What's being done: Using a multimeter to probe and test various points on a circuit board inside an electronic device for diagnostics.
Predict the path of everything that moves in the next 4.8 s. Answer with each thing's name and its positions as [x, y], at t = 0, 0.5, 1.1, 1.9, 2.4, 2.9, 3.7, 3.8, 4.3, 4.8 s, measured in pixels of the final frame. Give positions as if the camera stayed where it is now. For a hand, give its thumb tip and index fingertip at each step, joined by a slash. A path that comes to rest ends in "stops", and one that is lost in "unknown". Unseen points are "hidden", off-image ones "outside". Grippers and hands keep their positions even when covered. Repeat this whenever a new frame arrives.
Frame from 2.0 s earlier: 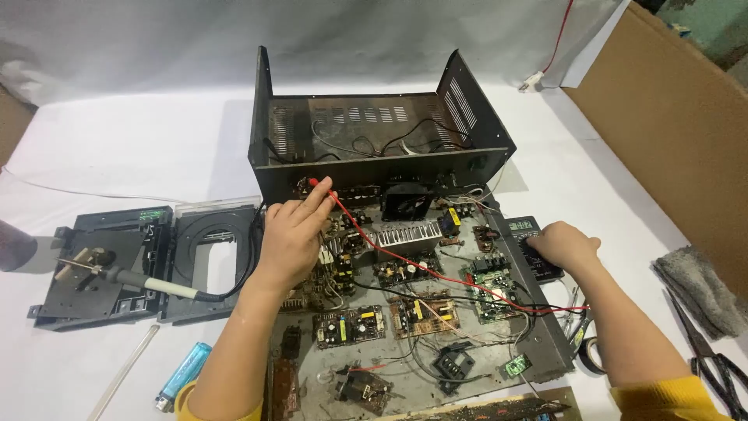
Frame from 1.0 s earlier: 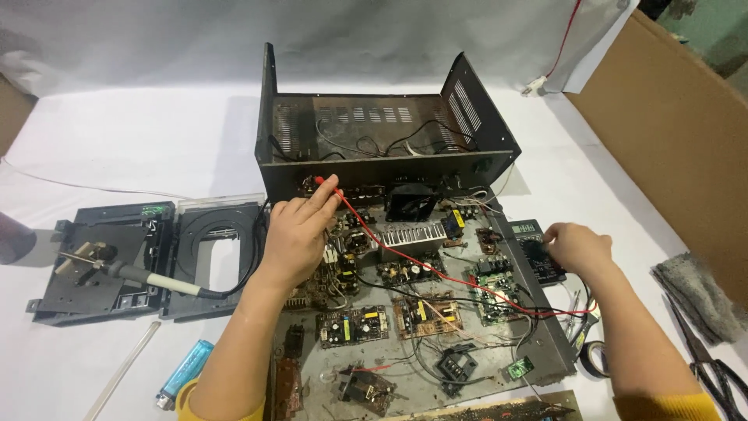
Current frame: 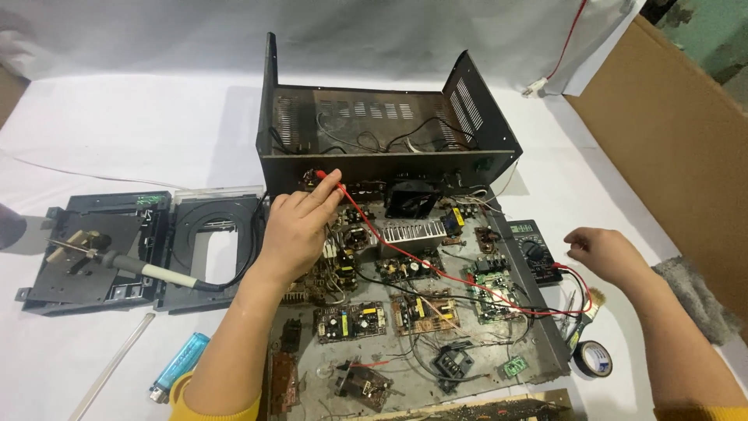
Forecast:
red multimeter probe: [331, 181] [332, 181] [331, 182] [331, 180] [331, 180] [328, 179] [322, 176] [323, 175] [332, 170] [331, 166]
left hand: [333, 209]/[340, 193] [335, 210]/[340, 194] [335, 209]/[341, 195] [336, 210]/[341, 194] [334, 211]/[340, 193] [315, 205]/[337, 189] [319, 207]/[337, 192] [319, 210]/[336, 196] [310, 197]/[316, 182] [296, 191]/[296, 190]
right hand: [571, 255]/[570, 243] [521, 248]/[542, 254] [524, 248]/[539, 249] [528, 242]/[541, 246] [529, 241]/[542, 245] [506, 171]/[507, 171] [339, 194]/[318, 187] [339, 192]/[320, 188] [335, 170]/[329, 166] [339, 166]/[338, 161]

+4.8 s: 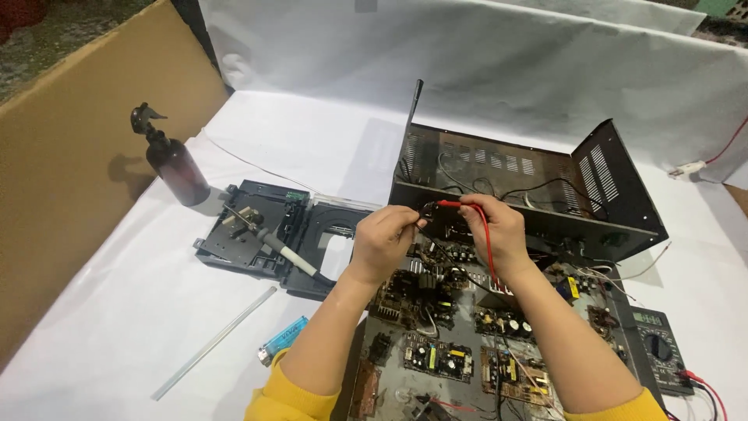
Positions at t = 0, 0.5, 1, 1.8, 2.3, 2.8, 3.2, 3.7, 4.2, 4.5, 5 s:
red multimeter probe: [453, 203] [450, 203] [439, 210] [445, 215] [447, 219] [437, 256] [419, 268] stops
black multimeter probe: [410, 225] [409, 224] [401, 224] [403, 227] [411, 234] [410, 251] [409, 255] [408, 258] [389, 274] [390, 274] [376, 280]
left hand: [420, 218]/[421, 218] [414, 214]/[412, 213] [412, 216]/[410, 215] [407, 218]/[407, 219] [414, 224]/[414, 223] [405, 255]/[404, 250] [401, 261]/[403, 252] [400, 262]/[401, 254] [384, 280]/[387, 270] [380, 275]/[383, 270] [372, 284]/[374, 282]
right hand: [462, 205]/[461, 200] [456, 205]/[454, 199] [447, 214]/[443, 207] [452, 219]/[448, 215] [458, 223]/[455, 217] [446, 247]/[443, 247] [431, 268]/[427, 263] [424, 269]/[422, 263] stops

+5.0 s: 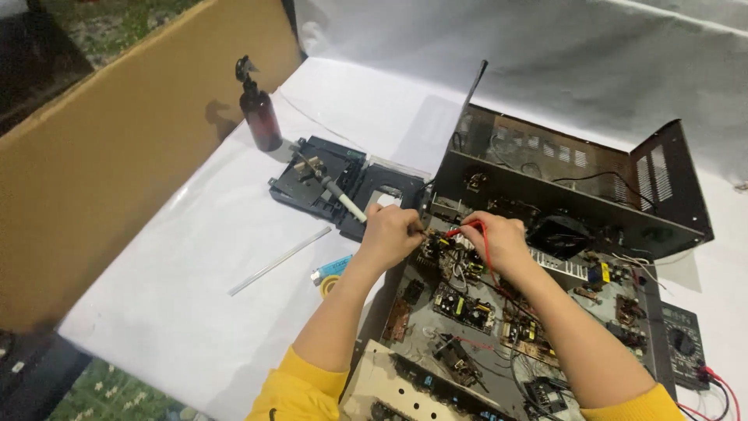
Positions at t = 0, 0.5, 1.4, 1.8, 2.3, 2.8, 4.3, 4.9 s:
red multimeter probe: [459, 230] [454, 229] [450, 237] [449, 238] [454, 242] [452, 244] [459, 251] [458, 251]
black multimeter probe: [421, 230] [415, 230] [412, 232] [411, 231] [412, 236] [413, 241] [424, 245] [424, 245]
left hand: [417, 233]/[419, 231] [415, 233]/[417, 230] [409, 238]/[412, 233] [405, 236]/[409, 231] [409, 242]/[411, 237] [409, 244]/[410, 240] [421, 251]/[422, 245] [422, 250]/[423, 247]
right hand: [464, 232]/[463, 226] [457, 229]/[456, 226] [452, 236]/[451, 233] [451, 239]/[449, 235] [457, 240]/[456, 238] [452, 245]/[452, 241] [458, 252]/[459, 249] [457, 251]/[458, 249]

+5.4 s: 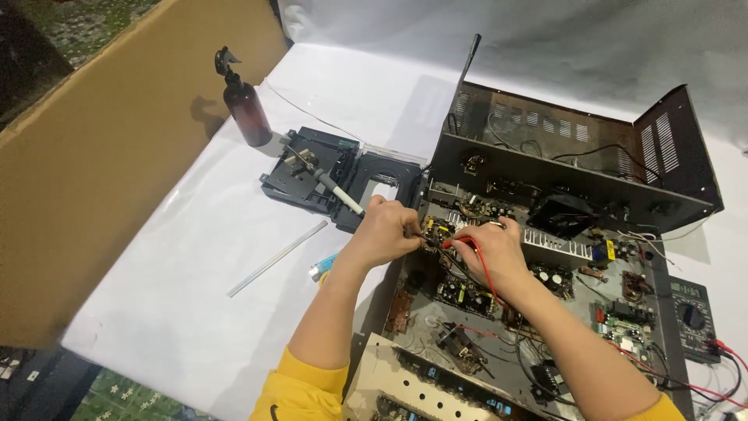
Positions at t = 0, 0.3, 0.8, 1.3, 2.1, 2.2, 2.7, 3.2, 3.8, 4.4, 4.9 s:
black multimeter probe: [418, 235] [419, 234] [417, 236] [418, 235] [422, 237] [426, 241] [434, 247] stops
left hand: [415, 239]/[417, 235] [415, 239]/[416, 235] [416, 239]/[415, 236] [415, 239]/[415, 236] [416, 241]/[418, 237] [421, 245]/[423, 241] [428, 251]/[431, 248] [425, 248]/[427, 247] [430, 253]/[434, 250] stops

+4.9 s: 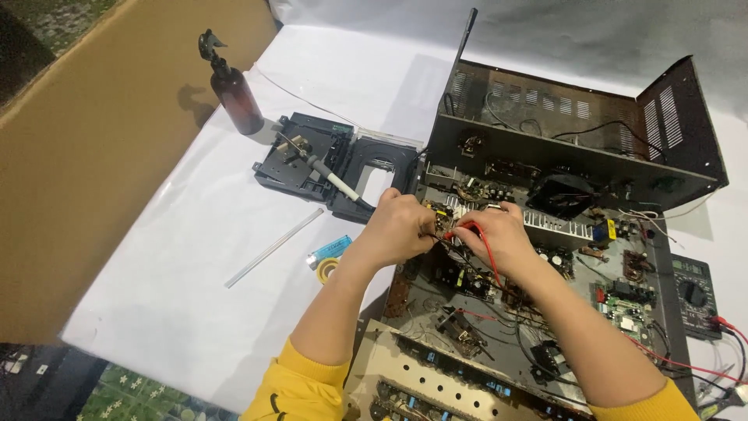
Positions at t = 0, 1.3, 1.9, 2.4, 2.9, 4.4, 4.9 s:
red multimeter probe: [458, 232] [458, 232] [467, 225] [466, 227] [467, 226] [457, 237] [487, 223]
right hand: [457, 229]/[458, 227] [456, 232]/[457, 230] [465, 224]/[467, 220] [465, 226]/[466, 223] [466, 226]/[467, 221] [459, 235]/[460, 232] [489, 222]/[490, 215]

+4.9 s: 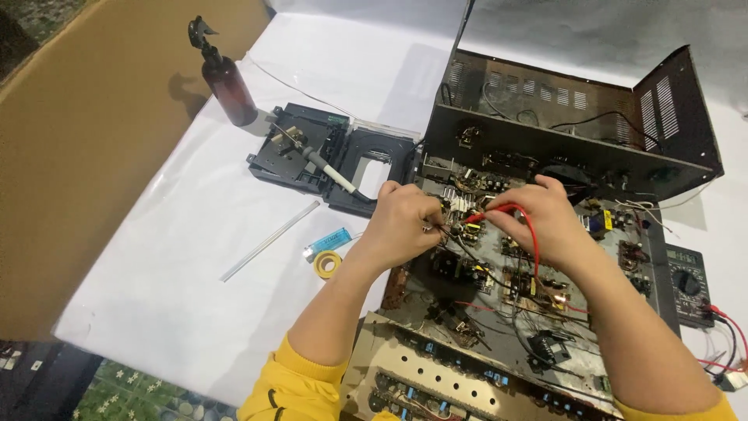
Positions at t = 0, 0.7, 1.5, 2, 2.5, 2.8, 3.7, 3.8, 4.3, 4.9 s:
red multimeter probe: [485, 214] [602, 302] [498, 215] [488, 220] [487, 221] [486, 220] [487, 230] [491, 228] [478, 247] [472, 249]
black multimeter probe: [441, 228] [464, 273] [459, 225] [454, 221] [452, 217] [453, 220] [458, 228] [459, 231] [447, 245] [444, 247]
left hand: [436, 231]/[436, 227] [465, 281]/[457, 277] [456, 221]/[461, 219] [449, 220]/[457, 218] [446, 217]/[452, 211] [448, 219]/[454, 214] [452, 224]/[458, 223] [454, 225]/[460, 223] [436, 246]/[439, 246] [437, 252]/[439, 248]
right hand: [487, 213]/[488, 206] [622, 314]/[632, 299] [499, 222]/[495, 215] [494, 222]/[490, 217] [494, 224]/[489, 220] [492, 223]/[485, 220] [494, 232]/[488, 228] [496, 233]/[492, 227] [483, 250]/[477, 247] [476, 254]/[469, 249]

